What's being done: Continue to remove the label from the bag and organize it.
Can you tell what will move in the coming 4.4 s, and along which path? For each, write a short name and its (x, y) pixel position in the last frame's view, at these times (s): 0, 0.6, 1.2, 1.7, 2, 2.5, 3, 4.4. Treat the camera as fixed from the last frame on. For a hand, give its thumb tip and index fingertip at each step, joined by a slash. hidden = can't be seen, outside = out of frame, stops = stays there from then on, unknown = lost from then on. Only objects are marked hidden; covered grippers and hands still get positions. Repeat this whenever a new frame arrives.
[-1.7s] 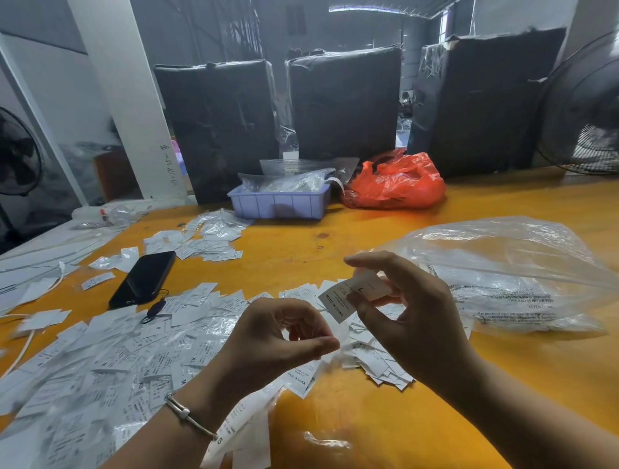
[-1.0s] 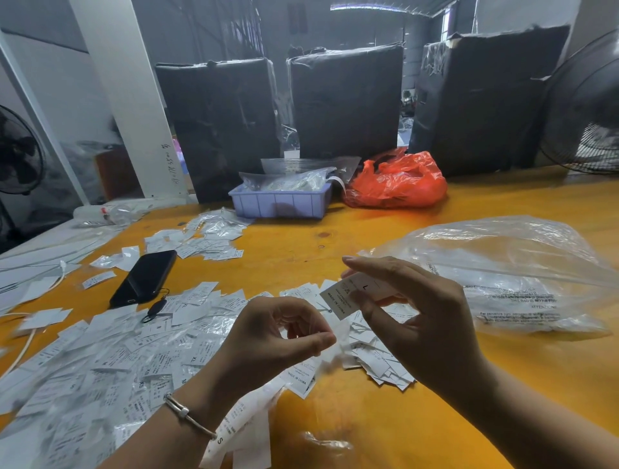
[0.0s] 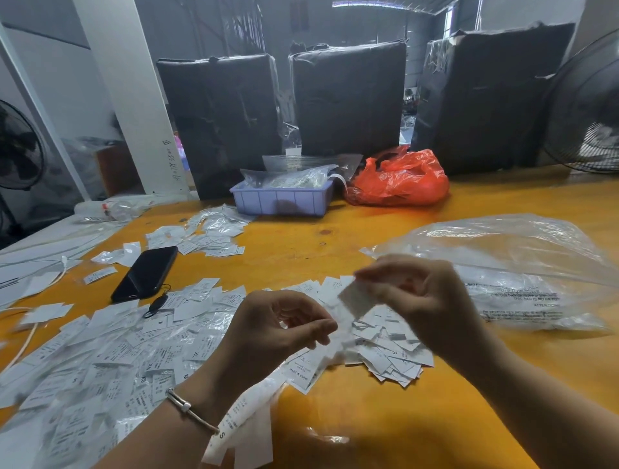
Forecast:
white printed label: (358, 298) (348, 296) (356, 307) (355, 315) (347, 307) (326, 338) (289, 326) hidden
left hand: (335, 327)/(333, 322) (341, 330)/(337, 326) (343, 329)/(335, 327) (340, 329)/(339, 330) (333, 320)/(336, 321) (333, 320)/(334, 321) (292, 299)/(303, 299) (279, 305)/(291, 307)
right hand: (364, 284)/(352, 272) (353, 290)/(348, 250) (354, 299)/(341, 274) (352, 313)/(337, 286) (359, 291)/(355, 274) (342, 312)/(331, 312) (414, 271)/(407, 270) (445, 249)/(443, 246)

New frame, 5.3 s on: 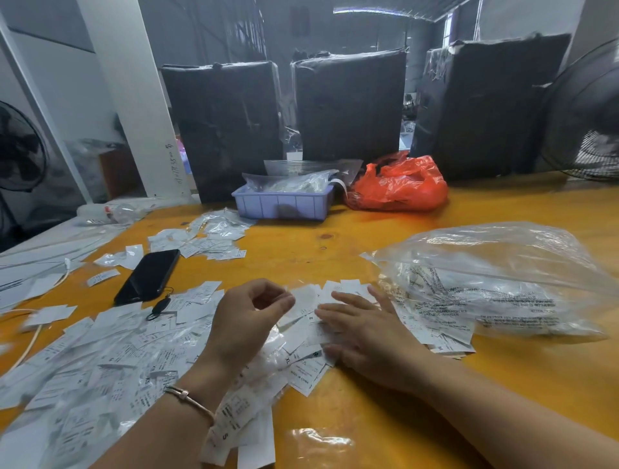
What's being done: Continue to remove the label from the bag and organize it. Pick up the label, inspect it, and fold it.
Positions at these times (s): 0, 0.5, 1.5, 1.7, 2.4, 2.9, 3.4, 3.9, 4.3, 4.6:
white printed label: hidden hidden (352, 302) (350, 302) (343, 320) (331, 327) (304, 326) hidden hidden hidden
left hand: (293, 297)/(292, 298) (285, 306)/(291, 302) (336, 334)/(325, 337) (335, 330)/(324, 333) (339, 338)/(335, 338) (335, 328)/(332, 330) (310, 310)/(315, 307) (252, 319)/(263, 334) (264, 315)/(285, 313) (276, 311)/(292, 308)
right hand: (319, 342)/(310, 303) (342, 331)/(336, 333) (353, 308)/(351, 289) (353, 306)/(347, 288) (345, 318)/(330, 303) (346, 311)/(337, 308) (384, 282)/(379, 283) (465, 286)/(461, 278) (457, 272)/(449, 281) (416, 269)/(417, 285)

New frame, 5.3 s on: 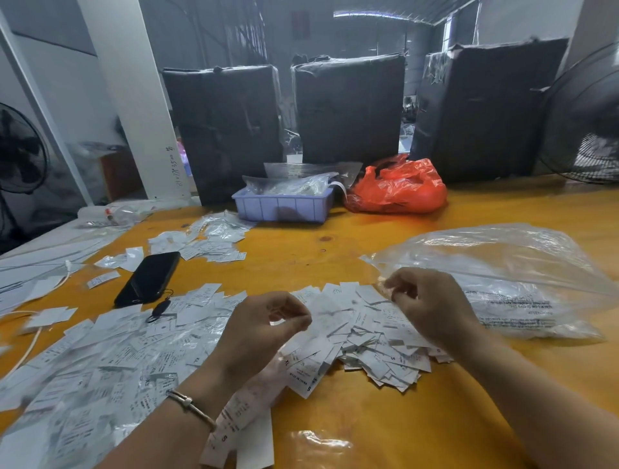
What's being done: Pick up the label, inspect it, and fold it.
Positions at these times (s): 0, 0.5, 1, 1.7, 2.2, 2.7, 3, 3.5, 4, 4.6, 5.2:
white printed label: hidden hidden (419, 334) (355, 308) (368, 304) (351, 334) (352, 338) (354, 322) (370, 280) (356, 289) (346, 315)
left hand: (310, 320)/(311, 319) (311, 323)/(304, 318) (318, 323)/(316, 319) (322, 325)/(315, 326) (327, 332)/(320, 319) (330, 327)/(326, 329) (330, 325)/(326, 328) (332, 350)/(328, 344) (326, 335)/(326, 334) (331, 330)/(323, 326) (335, 335)/(334, 333)
right hand: (394, 290)/(382, 285) (408, 344)/(402, 317) (400, 330)/(405, 325) (370, 304)/(359, 266) (376, 294)/(352, 291) (340, 324)/(344, 330) (344, 330)/(350, 335) (348, 310)/(355, 318) (374, 283)/(367, 250) (360, 293)/(371, 280) (354, 318)/(349, 302)

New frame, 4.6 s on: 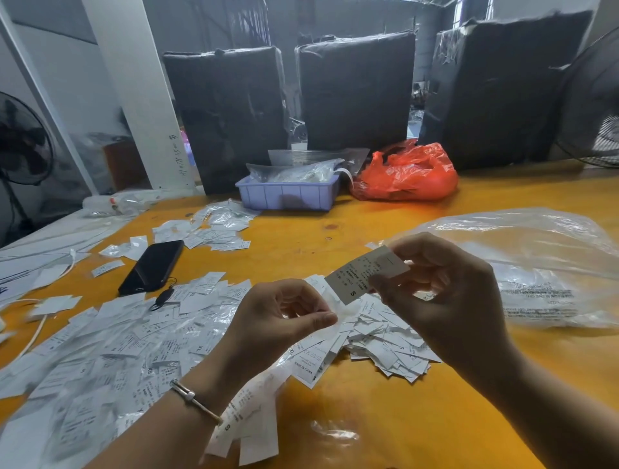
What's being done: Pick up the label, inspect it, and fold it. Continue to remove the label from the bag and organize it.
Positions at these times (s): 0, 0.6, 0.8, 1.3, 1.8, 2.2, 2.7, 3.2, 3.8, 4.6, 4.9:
white printed label: (364, 275) (353, 303) (347, 299) (329, 318) (301, 325) hidden hidden hidden hidden hidden hidden
white printed label: hidden hidden hidden hidden hidden hidden hidden hidden hidden (399, 310) (374, 288)
left hand: (337, 318)/(328, 314) (341, 324)/(340, 322) (336, 316)/(335, 318) (333, 312)/(331, 315) (313, 304)/(318, 301) (240, 294)/(253, 307) (255, 304)/(277, 306) (269, 302)/(286, 310) (335, 330)/(339, 305) (325, 312)/(325, 310) (326, 327)/(324, 293)
right hand: (368, 280)/(380, 266) (361, 306)/(356, 289) (359, 289)/(358, 276) (353, 300)/(341, 282) (371, 292)/(365, 292) (472, 274)/(451, 253) (476, 278)/(464, 283) (482, 256)/(462, 246) (367, 295)/(362, 289) (396, 290)/(391, 291) (394, 284)/(381, 286)

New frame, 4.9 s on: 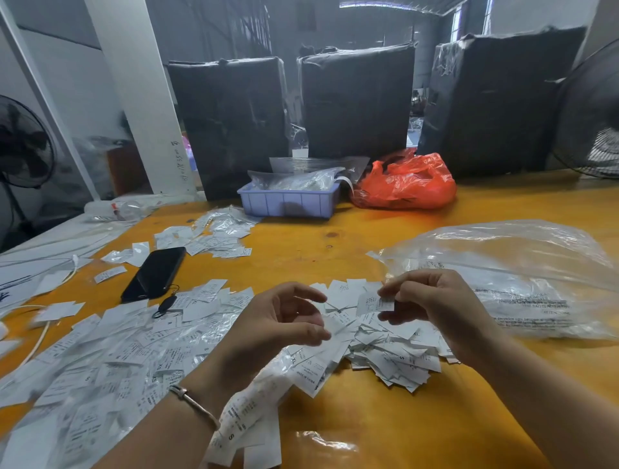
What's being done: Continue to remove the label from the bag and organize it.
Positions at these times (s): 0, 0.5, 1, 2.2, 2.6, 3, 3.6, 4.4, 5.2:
white printed label: (375, 299) (377, 290) (369, 283) (344, 322) (354, 337) (349, 337) (336, 338) (337, 341) (322, 342)
left hand: (328, 338)/(326, 304) (326, 325)/(316, 316) (329, 316)/(328, 316) (340, 330)/(338, 326) (343, 336)/(342, 330) (345, 336)/(341, 332) (341, 333)/(339, 330) (340, 332)/(342, 312) (329, 321)/(336, 298)
right hand: (395, 295)/(381, 297) (381, 309)/(381, 277) (376, 292)/(378, 253) (356, 320)/(355, 317) (369, 328)/(364, 332) (349, 330)/(348, 321) (353, 323)/(341, 319) (351, 318)/(353, 303) (346, 319)/(344, 309)

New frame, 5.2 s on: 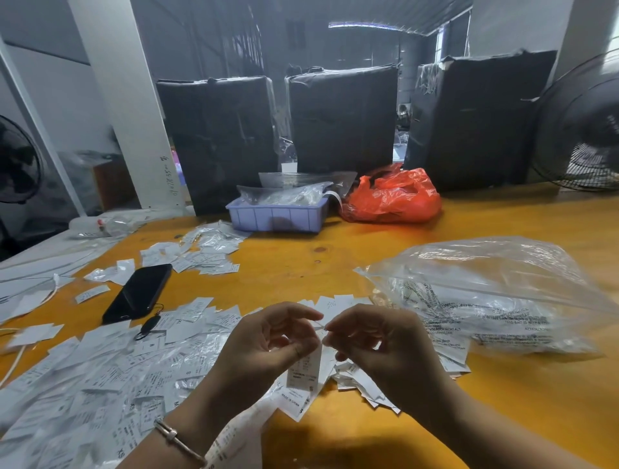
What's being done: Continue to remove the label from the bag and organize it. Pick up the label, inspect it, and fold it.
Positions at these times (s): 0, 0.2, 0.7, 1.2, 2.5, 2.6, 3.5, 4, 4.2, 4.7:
white printed label: (306, 364) (268, 355) hidden hidden hidden hidden hidden hidden hidden hidden
white printed label: hidden hidden hidden hidden hidden hidden (345, 311) (337, 310) (332, 323) (330, 334)
left hand: (313, 341)/(320, 317) (281, 320)/(293, 306) (239, 337)/(250, 328) (262, 334)/(279, 325) (307, 344)/(300, 315) (312, 346)/(307, 311) (318, 345)/(321, 342) (326, 357)/(302, 359) (329, 359)/(306, 361) (329, 363)/(312, 359)
right hand: (330, 339)/(327, 329) (355, 315)/(357, 320) (452, 302)/(454, 303) (454, 280)/(450, 290) (383, 354)/(389, 342) (386, 354)/(395, 349) (359, 314)/(354, 302) (348, 317)/(348, 277) (344, 326)/(338, 292) (347, 330)/(334, 310)

